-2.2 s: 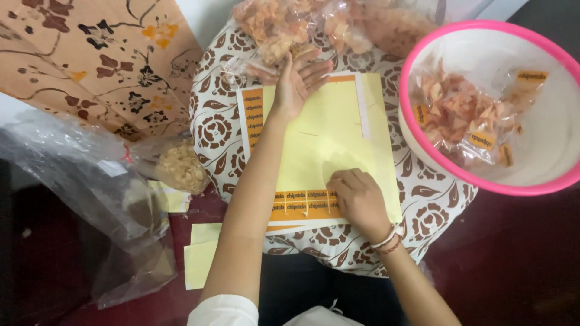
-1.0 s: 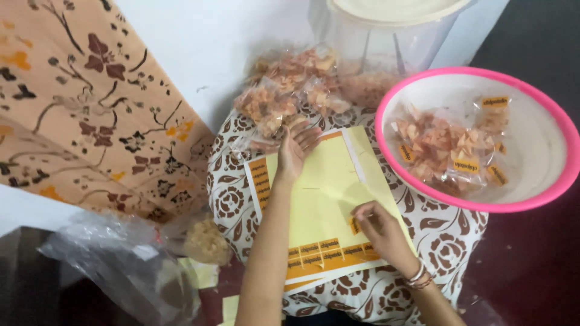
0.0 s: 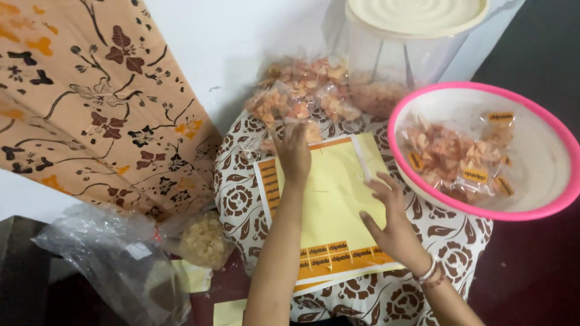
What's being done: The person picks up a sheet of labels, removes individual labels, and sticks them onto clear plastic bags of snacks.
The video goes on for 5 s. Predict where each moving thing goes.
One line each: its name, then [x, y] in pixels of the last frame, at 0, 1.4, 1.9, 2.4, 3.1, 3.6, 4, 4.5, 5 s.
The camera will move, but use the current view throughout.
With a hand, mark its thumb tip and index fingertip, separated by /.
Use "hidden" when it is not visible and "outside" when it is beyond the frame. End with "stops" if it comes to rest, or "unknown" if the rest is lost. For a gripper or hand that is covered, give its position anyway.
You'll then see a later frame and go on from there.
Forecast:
orange chipstela label: [368, 182] [348, 109] [335, 115] [321, 126] [325, 127] [326, 128] [327, 126] [329, 125] [330, 121]
small clear bag of chips: [304, 133] [323, 138] [320, 135] [345, 142] stops
left hand: [302, 136]/[308, 122] [313, 134]/[298, 121] [314, 149]/[293, 117] [316, 148]/[309, 119] [310, 146]/[308, 122] [314, 147]/[315, 125] stops
right hand: [362, 212]/[366, 181] [339, 142]/[349, 114] [337, 155]/[336, 118] [326, 158]/[325, 125] [336, 168]/[328, 132] [335, 165]/[328, 133] [335, 165]/[329, 132] [335, 163]/[330, 130] [336, 159]/[335, 126]

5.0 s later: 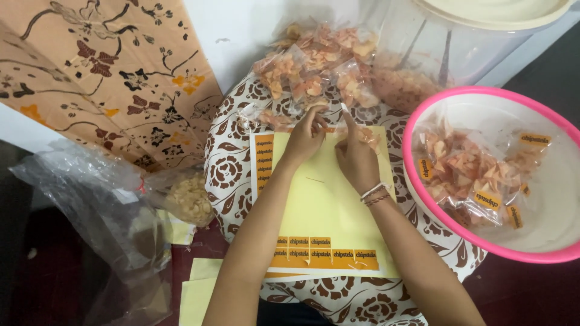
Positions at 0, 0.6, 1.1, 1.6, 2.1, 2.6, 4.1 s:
orange chipstela label: [343, 107] [374, 92] [380, 87] [362, 97] [356, 99] [375, 94] [351, 121]
small clear bag of chips: [353, 136] [347, 123] [345, 124] [339, 134] [333, 136] [341, 130] [341, 144]
left hand: [322, 133]/[328, 110] [340, 132]/[332, 108] [322, 117]/[306, 94] [335, 119]/[332, 110] [326, 116]/[324, 113] [336, 112]/[330, 120] [338, 121]/[339, 132]
right hand: [341, 151]/[348, 114] [349, 137]/[370, 101] [342, 140]/[383, 96] [329, 148]/[361, 103] [325, 147]/[357, 103] [335, 135]/[382, 98] [349, 130]/[355, 113]

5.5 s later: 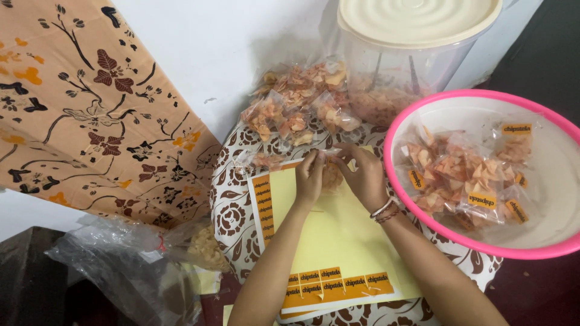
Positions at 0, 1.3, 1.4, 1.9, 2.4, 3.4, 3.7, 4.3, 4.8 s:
orange chipstela label: [332, 151] [332, 157] [329, 157] [329, 156] [331, 158] [335, 160] [337, 163] [328, 160] [336, 163]
left hand: [322, 155]/[328, 164] [316, 154]/[324, 169] [311, 154]/[319, 167] [313, 157]/[320, 167] [312, 158]/[319, 171] [316, 159]/[324, 177] [316, 159]/[324, 178] [310, 158]/[319, 169] [316, 159]/[323, 177]
right hand: [331, 158]/[334, 149] [333, 157]/[347, 138] [335, 158]/[347, 137] [328, 162]/[351, 137] [327, 162]/[353, 143] [326, 163]/[358, 143] [326, 163]/[357, 142] [320, 166]/[343, 140] [328, 164]/[354, 143]

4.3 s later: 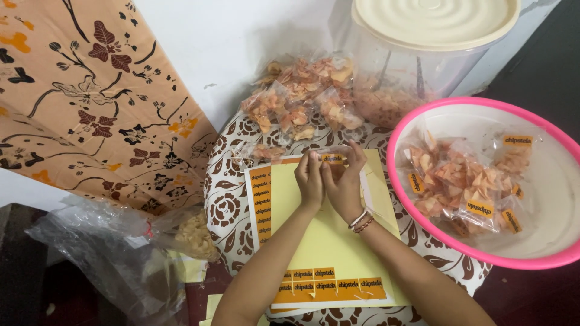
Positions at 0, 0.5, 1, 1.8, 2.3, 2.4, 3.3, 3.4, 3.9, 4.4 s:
orange chipstela label: [333, 158] [341, 161] [325, 154] [299, 142] [304, 139] [306, 140] [317, 143] [317, 143] [327, 147] [328, 147]
small clear bag of chips: [334, 169] [341, 171] [327, 166] [305, 157] [309, 154] [311, 154] [322, 157] [322, 157] [332, 160] [332, 161]
left hand: [315, 154]/[323, 166] [321, 155]/[327, 174] [310, 152]/[319, 164] [280, 140]/[283, 136] [296, 139]/[285, 132] [300, 140]/[285, 135] [327, 145]/[313, 129] [320, 147]/[310, 134] [334, 143]/[327, 150] [335, 145]/[329, 151]
right hand: [324, 163]/[350, 138] [332, 161]/[360, 142] [317, 166]/[346, 143] [337, 161]/[331, 155] [333, 163]/[327, 153] [331, 161]/[331, 147] [332, 158]/[331, 141] [334, 158]/[332, 143] [344, 150]/[343, 149] [344, 147]/[346, 143]

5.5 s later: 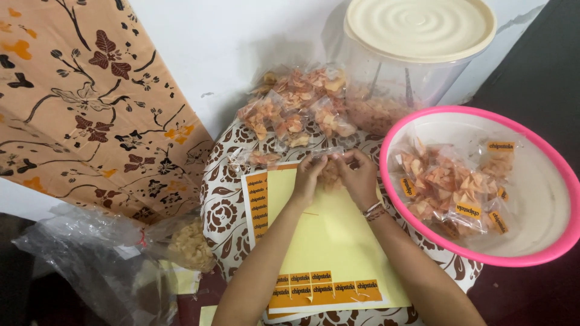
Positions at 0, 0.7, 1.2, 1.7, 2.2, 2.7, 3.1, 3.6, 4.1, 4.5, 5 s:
orange chipstela label: [333, 155] [332, 158] [330, 158] [327, 160] [324, 160] [322, 159] [317, 156] [320, 163] [355, 175] [454, 202] [454, 202]
small clear bag of chips: [331, 170] [331, 173] [327, 172] [326, 174] [322, 173] [321, 173] [317, 168] [319, 171] [363, 179] [443, 222] [443, 222]
left hand: [330, 155]/[329, 160] [324, 154]/[326, 160] [326, 157]/[327, 157] [316, 157]/[320, 156] [314, 155]/[319, 159] [311, 152]/[314, 167] [302, 150]/[307, 165] [284, 148]/[314, 147] [290, 149]/[316, 155] [299, 141]/[315, 147] [266, 133]/[281, 126]
right hand: [332, 157]/[338, 159] [340, 154]/[338, 157] [332, 160]/[340, 165] [336, 157]/[337, 161] [335, 161]/[335, 163] [334, 169]/[333, 159] [331, 163]/[336, 152] [327, 164]/[332, 160] [376, 178]/[383, 178] [468, 177]/[502, 148] [323, 296]/[314, 281]

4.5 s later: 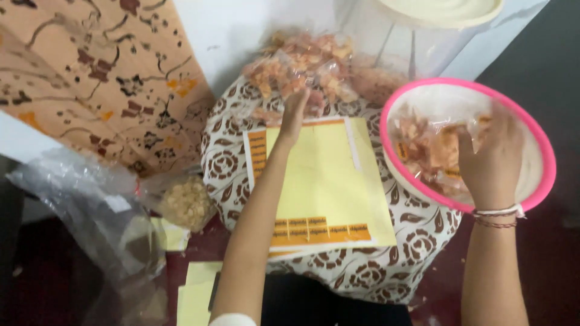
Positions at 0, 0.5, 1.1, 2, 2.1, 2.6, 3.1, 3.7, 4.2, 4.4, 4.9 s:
orange chipstela label: [316, 222] [317, 221] [315, 221] [317, 223] [316, 223] [326, 171] [315, 117] [318, 112] [326, 102] [326, 102] [343, 98]
small clear bag of chips: [263, 115] [263, 115] [263, 115] [263, 115] [263, 115] [265, 117] [275, 117] [289, 123] [291, 127] [291, 128] [299, 121]
left hand: [309, 89]/[322, 99] [284, 69]/[296, 67] [269, 83]/[272, 90] [296, 137]/[292, 136] [296, 138]/[293, 136] [296, 138]/[292, 129] [281, 137]/[288, 123] [294, 134]/[298, 134] [272, 128]/[276, 122] [271, 127]/[274, 122] [250, 126]/[249, 117]
right hand: [461, 128]/[496, 100] [318, 233]/[311, 220] [319, 227]/[310, 220] [322, 230]/[315, 221] [321, 223]/[318, 220] [334, 189]/[329, 173] [308, 139]/[313, 113] [303, 142]/[319, 109] [310, 137]/[330, 106] [309, 135]/[332, 105] [325, 130]/[351, 103]

